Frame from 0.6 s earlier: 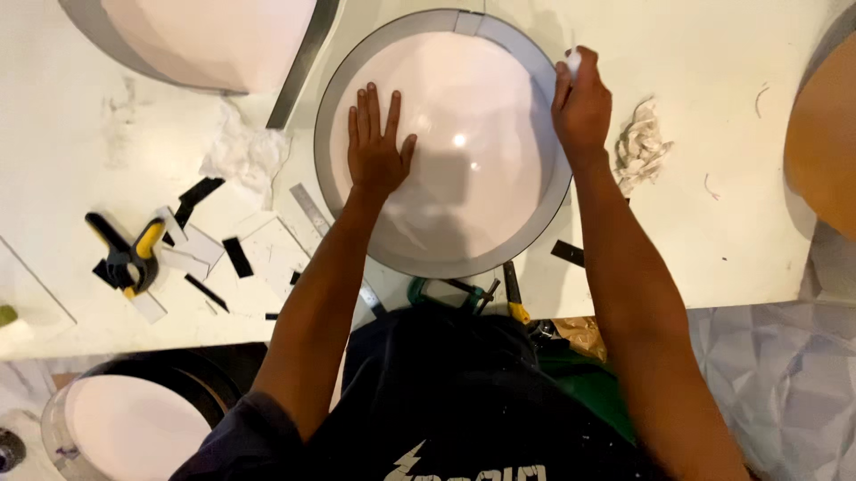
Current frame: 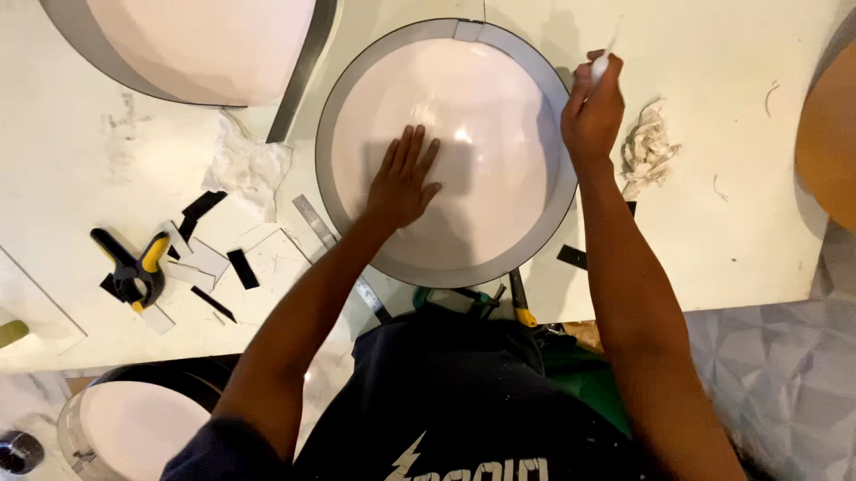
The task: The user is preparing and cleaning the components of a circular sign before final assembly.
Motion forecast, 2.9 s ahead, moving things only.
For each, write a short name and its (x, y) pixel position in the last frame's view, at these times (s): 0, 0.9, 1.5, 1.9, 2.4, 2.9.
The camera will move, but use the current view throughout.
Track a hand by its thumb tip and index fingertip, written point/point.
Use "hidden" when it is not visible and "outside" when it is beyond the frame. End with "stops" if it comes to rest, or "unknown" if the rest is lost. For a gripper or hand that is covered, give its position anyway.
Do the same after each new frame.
small white glue bottle: (599, 65) (596, 203) stops
left hand: (442, 181)/(436, 140) (351, 245)/(317, 218) (356, 253)/(330, 214) (356, 251)/(327, 205) stops
right hand: (590, 66)/(588, 58) (584, 215)/(621, 210) (464, 196)/(480, 157) (370, 171)/(366, 127) (368, 203)/(355, 160) (384, 190)/(401, 95)

